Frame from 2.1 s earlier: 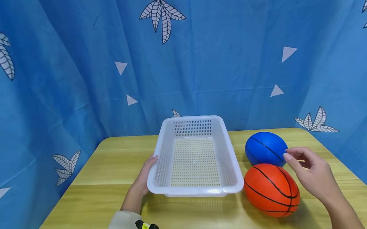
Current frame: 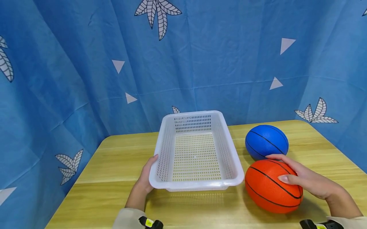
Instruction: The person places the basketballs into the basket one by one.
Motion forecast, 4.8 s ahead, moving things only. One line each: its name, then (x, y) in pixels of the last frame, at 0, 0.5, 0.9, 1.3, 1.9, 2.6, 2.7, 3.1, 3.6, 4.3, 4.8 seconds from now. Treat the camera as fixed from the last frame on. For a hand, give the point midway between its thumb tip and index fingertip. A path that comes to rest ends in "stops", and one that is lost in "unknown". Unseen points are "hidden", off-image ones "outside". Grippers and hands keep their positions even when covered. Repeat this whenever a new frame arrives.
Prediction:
orange basketball: (274, 186) (279, 172) (268, 164) (251, 150) (209, 155) (198, 163) (199, 162) (198, 163) (182, 132) stops
right hand: (274, 164) (287, 151) (282, 148) (266, 136) (214, 146) (201, 159) (200, 159) (200, 158) (217, 136) (273, 132) (274, 134)

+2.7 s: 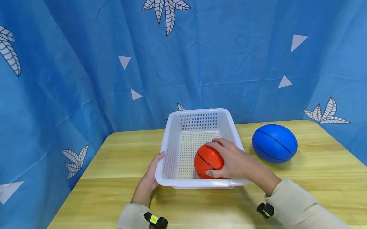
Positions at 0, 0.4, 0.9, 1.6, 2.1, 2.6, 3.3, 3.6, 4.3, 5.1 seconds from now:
orange basketball: (210, 162) (211, 162) (196, 130) stops
blue basketball: (275, 144) (275, 144) (275, 144) (274, 142) (274, 143) (276, 142) (272, 129) (258, 132) (231, 145) (210, 154)
right hand: (207, 158) (207, 157) (225, 134) (282, 132) (282, 134) (285, 134) (285, 123) (270, 125) (239, 140) (211, 151)

